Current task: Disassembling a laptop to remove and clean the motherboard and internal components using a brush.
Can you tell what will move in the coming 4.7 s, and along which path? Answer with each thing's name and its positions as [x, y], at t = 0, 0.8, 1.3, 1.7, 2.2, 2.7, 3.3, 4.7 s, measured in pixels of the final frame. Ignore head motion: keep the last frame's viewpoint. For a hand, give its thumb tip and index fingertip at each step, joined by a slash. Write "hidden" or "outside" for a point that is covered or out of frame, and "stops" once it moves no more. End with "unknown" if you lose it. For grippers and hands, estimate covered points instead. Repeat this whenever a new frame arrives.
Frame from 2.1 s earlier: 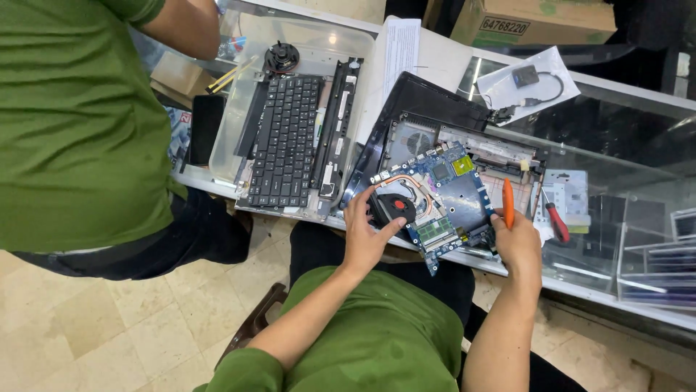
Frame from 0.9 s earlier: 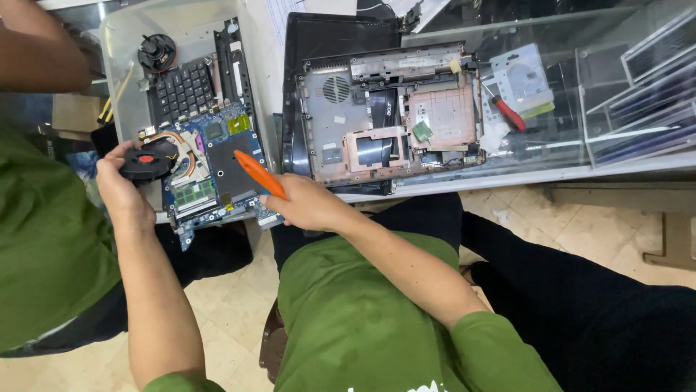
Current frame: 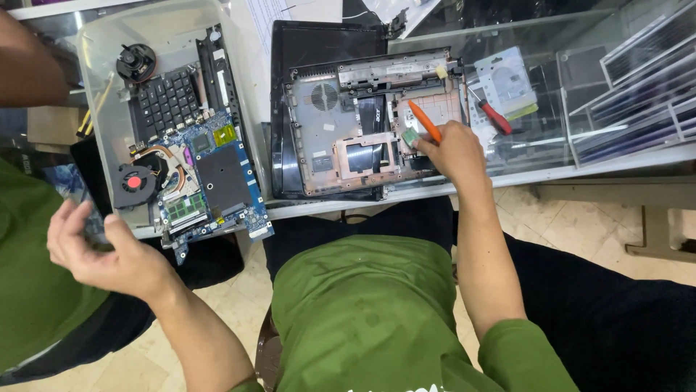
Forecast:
orange-handled brush: [433, 131] [466, 167] [469, 161] [478, 170] [491, 180] [518, 181] [435, 193] [383, 221]
laptop bottom case: [377, 122] [373, 121] [375, 123] [372, 128] [378, 124] [414, 104] [301, 122] [330, 127]
left hand: [109, 219]/[91, 203] [375, 200]/[379, 173] [365, 191]/[371, 168] [359, 190]/[371, 176] [357, 202]/[370, 186] [329, 224]/[303, 207] [300, 222]/[275, 163] [343, 219]/[317, 161]
right hand: [413, 142]/[427, 147] [448, 169]/[451, 152] [452, 158]/[456, 149] [458, 160]/[462, 156] [472, 173]/[476, 161] [503, 169]/[510, 160] [434, 190]/[419, 181] [363, 216]/[364, 196]

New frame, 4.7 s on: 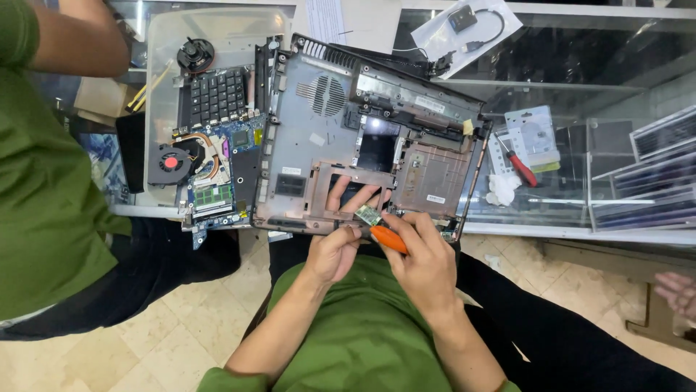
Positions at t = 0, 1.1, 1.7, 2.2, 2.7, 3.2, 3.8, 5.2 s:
orange-handled brush: [400, 245] [482, 230] [518, 238] [521, 239] [521, 233] [493, 224] [489, 227] [453, 222]
laptop bottom case: [371, 147] [372, 147] [376, 155] [378, 158] [380, 156] [390, 158] [395, 127] [348, 150]
left hand: [362, 236]/[348, 176] [354, 238]/[343, 176] [356, 240]/[347, 182] [357, 243]/[349, 185] [355, 241]/[351, 186] [347, 238]/[346, 181] [378, 220]/[373, 162] [347, 238]/[341, 211]
right hand: [381, 236]/[387, 218] [459, 220]/[460, 210] [517, 225]/[491, 214] [524, 226]/[495, 216] [527, 217]/[502, 210] [474, 218]/[480, 206] [477, 213]/[475, 218] [440, 216]/[441, 211]

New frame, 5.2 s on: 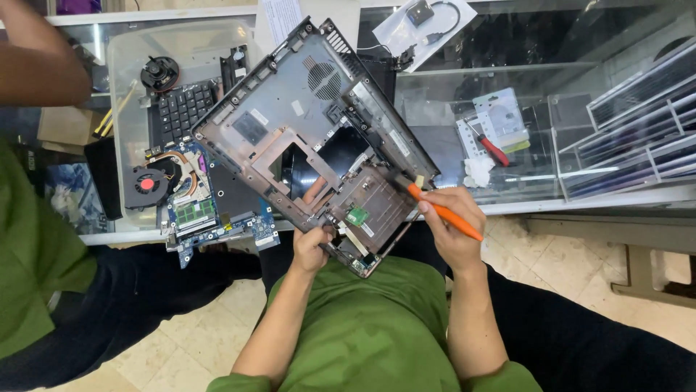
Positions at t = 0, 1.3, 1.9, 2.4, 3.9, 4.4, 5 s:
orange-handled brush: [435, 206] [432, 204] [399, 241] [413, 229] [391, 222] [412, 226] [460, 227]
laptop bottom case: [324, 147] [338, 153] [318, 150] [309, 145] [318, 136] [317, 137] [295, 133]
left hand: [334, 233]/[325, 208] [336, 242]/[330, 183] [329, 236]/[323, 197] [324, 233]/[314, 205] [345, 227]/[324, 172] [346, 226]/[333, 183] [340, 221]/[296, 171]
right hand: [422, 201]/[422, 197] [415, 194]/[415, 193] [383, 241]/[381, 240] [394, 226]/[396, 225] [383, 232]/[378, 231] [409, 233]/[403, 233] [461, 230]/[466, 231]

